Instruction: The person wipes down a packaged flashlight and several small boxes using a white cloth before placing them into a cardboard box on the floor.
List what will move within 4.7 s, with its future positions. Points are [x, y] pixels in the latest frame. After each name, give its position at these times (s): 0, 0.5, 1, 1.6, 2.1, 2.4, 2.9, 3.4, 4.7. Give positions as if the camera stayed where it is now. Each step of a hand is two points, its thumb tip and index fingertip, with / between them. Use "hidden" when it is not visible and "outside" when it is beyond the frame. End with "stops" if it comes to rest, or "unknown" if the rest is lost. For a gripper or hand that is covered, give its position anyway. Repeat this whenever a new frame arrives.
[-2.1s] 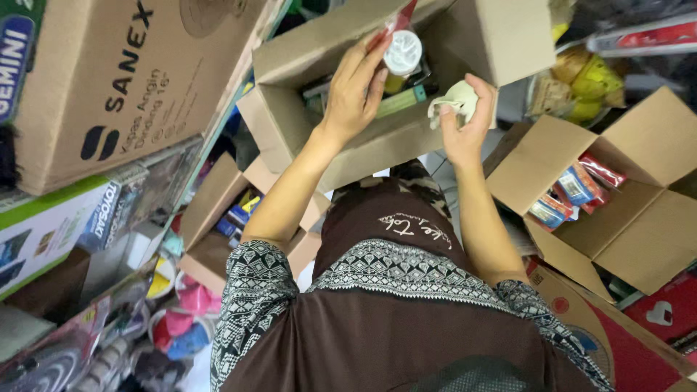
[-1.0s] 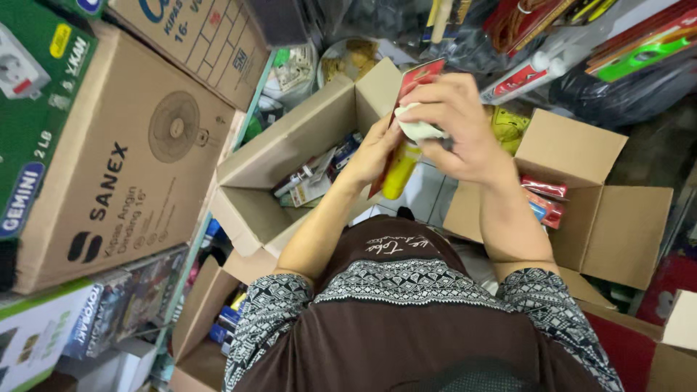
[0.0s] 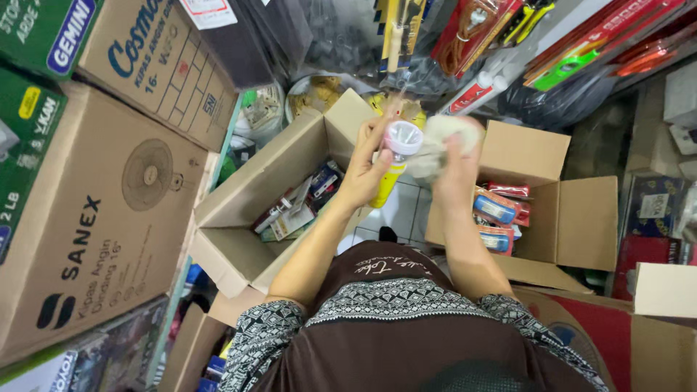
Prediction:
yellow flashlight in red blister pack: [394, 158] [405, 164] [400, 144] [387, 126] [375, 133] [364, 132] [343, 124] [405, 180] [430, 153]
white cloth: [444, 139] [436, 162] [403, 183] [414, 200] [432, 174] [426, 182] [392, 198] [427, 145] [450, 197]
left hand: [394, 154]/[392, 116] [414, 161]/[415, 122] [393, 119]/[388, 91] [359, 109]/[391, 99] [330, 105]/[375, 105] [312, 109]/[358, 106] [296, 119]/[326, 97] [392, 159]/[411, 150] [409, 134]/[436, 127]
right hand: [450, 137]/[451, 122] [424, 166]/[431, 153] [394, 183]/[392, 174] [405, 199]/[415, 186] [438, 170]/[440, 159] [424, 178]/[433, 162] [394, 207]/[392, 190] [434, 153]/[417, 144] [421, 212]/[448, 152]

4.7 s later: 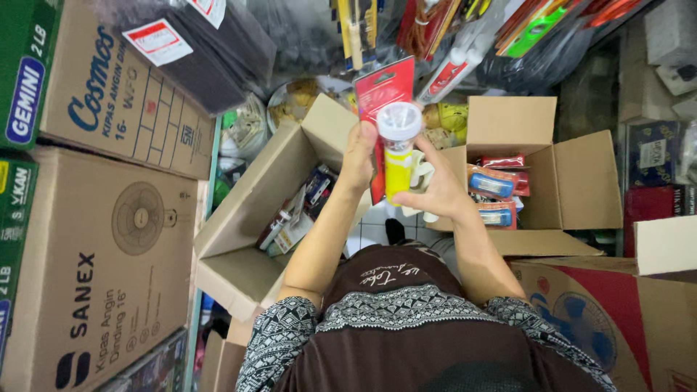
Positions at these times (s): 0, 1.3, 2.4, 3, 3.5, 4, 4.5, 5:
yellow flashlight in red blister pack: [393, 142] outside outside outside outside outside outside outside
white cloth: [423, 180] outside outside outside outside outside outside outside
left hand: [367, 128]/[393, 114] outside outside outside outside unknown
right hand: [398, 201]/[412, 136] outside outside outside outside outside outside outside

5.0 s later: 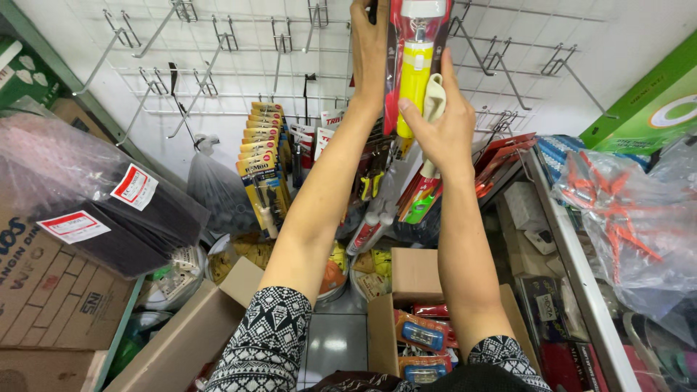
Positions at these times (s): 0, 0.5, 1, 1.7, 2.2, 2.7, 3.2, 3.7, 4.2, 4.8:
yellow flashlight in red blister pack: [416, 57] [431, 51] [433, 49] [431, 39] [370, 104] hidden hidden hidden hidden hidden
white cloth: [435, 103] [442, 97] [441, 97] [440, 88] [303, 290] [213, 370] outside outside outside outside
left hand: [390, 20]/outside [397, 55]/[391, 9] [388, 59]/[385, 9] [390, 56]/[387, 11] [307, 317]/[307, 277] outside outside outside [194, 391]/[194, 372] [203, 384]/[204, 377]
right hand: [403, 103]/[450, 49] [415, 97]/[458, 48] [414, 94]/[456, 47] [418, 90]/[460, 48] [304, 300]/[309, 270] [212, 390]/[210, 362] outside outside outside outside/[178, 391]

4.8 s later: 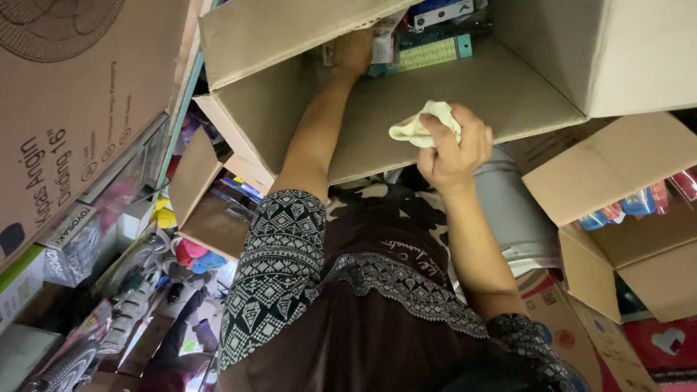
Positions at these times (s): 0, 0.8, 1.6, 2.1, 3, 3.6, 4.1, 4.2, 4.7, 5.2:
white flashlight in red blister pack: hidden hidden [398, 115] [444, 306] outside [572, 352] [589, 282] [577, 328] outside [549, 236]
white cloth: [426, 124] [431, 131] [488, 166] [484, 315] outside outside outside outside outside outside
left hand: [369, 39]/[372, 29] [363, 32]/[364, 20] [373, 124]/[385, 112] [420, 278]/[406, 278] outside/[564, 365] [581, 336]/[650, 364] [594, 216]/[632, 250] [596, 293]/[648, 328] outside [433, 202]/[529, 160]
right hand: [431, 132]/[426, 115] [434, 136]/[432, 121] [484, 170]/[500, 151] [428, 327]/[482, 290] outside outside outside outside outside outside

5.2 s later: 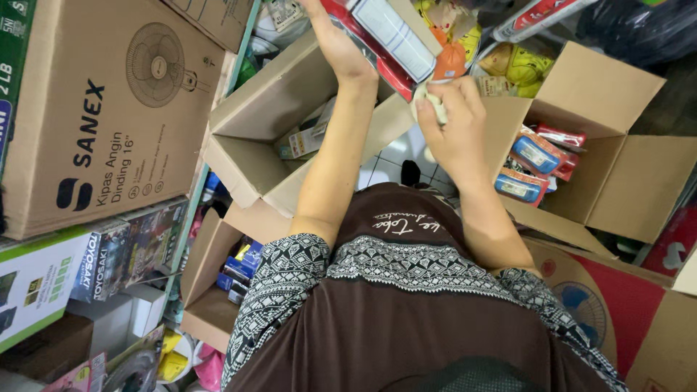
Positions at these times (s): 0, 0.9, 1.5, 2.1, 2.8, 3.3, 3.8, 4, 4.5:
white flashlight in red blister pack: [378, 27] [446, 105] [449, 119] [451, 125] [555, 59] outside hidden hidden hidden
white cloth: [429, 103] [497, 40] [528, 72] [520, 85] [519, 149] outside outside outside outside
left hand: [310, 6]/outside [416, 76]/[448, 91] [437, 70]/[480, 90] [441, 75]/[478, 96] [528, 27]/[574, 34] outside outside outside unknown
right hand: [424, 107]/[429, 95] [506, 38]/[531, 32] [507, 58]/[514, 42] [506, 56]/[514, 50] [494, 146]/[574, 68] outside outside unknown

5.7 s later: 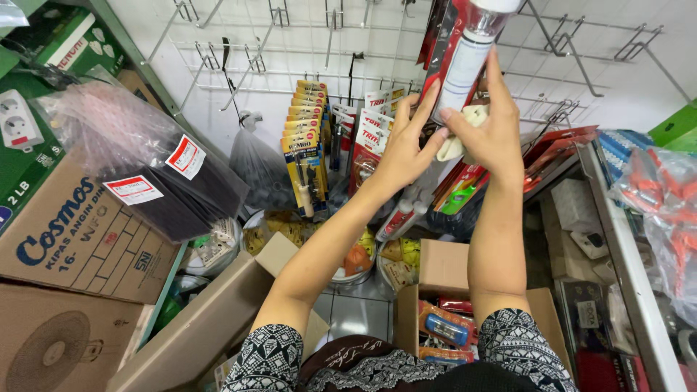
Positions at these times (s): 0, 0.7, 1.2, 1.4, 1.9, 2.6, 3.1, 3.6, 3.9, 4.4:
white cloth: [463, 128] [458, 121] [456, 147] [452, 167] [361, 284] [324, 365] [310, 372] [297, 362] [296, 333] [301, 315]
left hand: [446, 134]/[436, 82] [442, 129]/[431, 73] [434, 146]/[414, 93] [428, 172]/[408, 121] [374, 291]/[365, 260] [331, 383]/[313, 350] outside/[295, 369] [292, 379]/[282, 358] [290, 360]/[281, 340] [299, 335]/[298, 325]
right hand: [447, 112]/[492, 49] [443, 105]/[490, 44] [451, 127]/[486, 87] [452, 147]/[476, 120] [375, 280]/[359, 263] [320, 377]/[322, 338] [310, 371]/[316, 360] [293, 356]/[303, 350] [290, 337]/[292, 325] [298, 318]/[299, 306]

